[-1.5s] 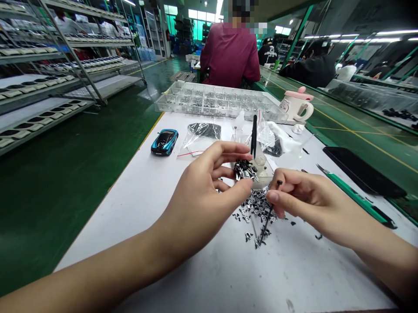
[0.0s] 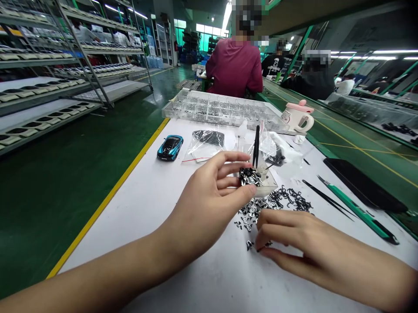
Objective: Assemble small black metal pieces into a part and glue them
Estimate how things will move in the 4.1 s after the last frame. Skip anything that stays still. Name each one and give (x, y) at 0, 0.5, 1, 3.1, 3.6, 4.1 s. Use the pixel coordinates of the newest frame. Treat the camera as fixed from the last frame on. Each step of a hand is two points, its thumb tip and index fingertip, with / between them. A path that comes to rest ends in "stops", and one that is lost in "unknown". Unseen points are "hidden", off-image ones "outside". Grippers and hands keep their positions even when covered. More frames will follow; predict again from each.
black and silver metal assembly: (250, 177) (261, 196) (275, 204) (297, 218) (297, 220) (287, 214)
small black metal piece: (259, 250) (294, 213) (292, 226) hidden hidden hidden
left hand: (259, 188)/(253, 163) (269, 209)/(267, 174) (273, 219)/(292, 190) unknown
right hand: (265, 250)/(262, 259) (288, 226)/(290, 214) (304, 238)/(292, 233) unknown

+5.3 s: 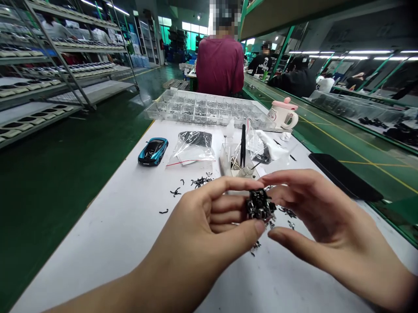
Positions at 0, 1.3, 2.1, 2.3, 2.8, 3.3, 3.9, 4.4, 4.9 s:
black and silver metal assembly: (260, 206) (271, 233) (271, 218) (272, 218) (271, 216) (267, 209) (269, 212) stops
left hand: (261, 227)/(268, 193) (242, 237)/(279, 210) (271, 232)/(268, 204) (271, 235)/(268, 206) (274, 239)/(264, 205) (290, 236)/(262, 199) (295, 233)/(260, 196) (283, 235)/(261, 196) (284, 237)/(261, 197)
right hand: (267, 231)/(266, 185) (261, 247)/(264, 228) (260, 231)/(260, 216) (262, 233)/(261, 209) (267, 231)/(263, 211) (266, 222)/(264, 212) (277, 219)/(268, 216) (287, 207)/(267, 209) (289, 208)/(271, 214)

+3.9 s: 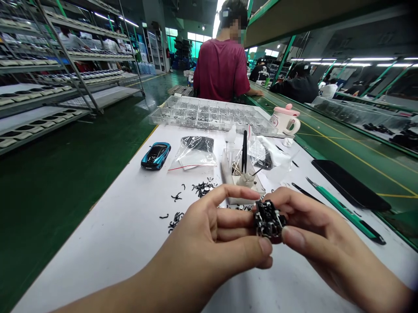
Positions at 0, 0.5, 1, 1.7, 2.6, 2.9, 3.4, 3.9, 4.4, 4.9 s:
black and silver metal assembly: (269, 220) (270, 219) (272, 222) (272, 222) (271, 222) (269, 224) (268, 224) (268, 222) (264, 214) (262, 213)
left hand: (295, 244)/(260, 204) (283, 245)/(262, 204) (284, 247)/(262, 205) (301, 253)/(263, 207) (303, 254)/(261, 208) (289, 264)/(261, 209) (282, 249)/(263, 211) (277, 252)/(259, 204) (266, 239)/(252, 202) (266, 235)/(257, 209)
right hand: (277, 228)/(268, 224) (287, 216)/(267, 217) (289, 217)/(272, 222) (286, 214)/(269, 221) (278, 225)/(256, 213) (265, 232)/(256, 219) (264, 228)/(258, 229) (263, 229)/(255, 221) (261, 219)/(259, 211) (259, 218)/(269, 223)

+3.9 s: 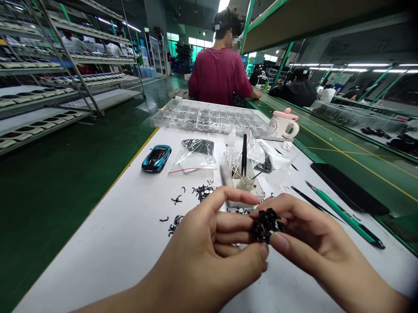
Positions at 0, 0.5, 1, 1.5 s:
black and silver metal assembly: (268, 226) (264, 217) (262, 217) (255, 213)
left hand: (277, 256)/(259, 208) (266, 243)/(252, 206) (266, 238)/(258, 213) (261, 215)/(245, 212)
right hand: (263, 233)/(255, 225) (262, 222)/(259, 215) (259, 222)/(269, 227) (264, 227)/(259, 217)

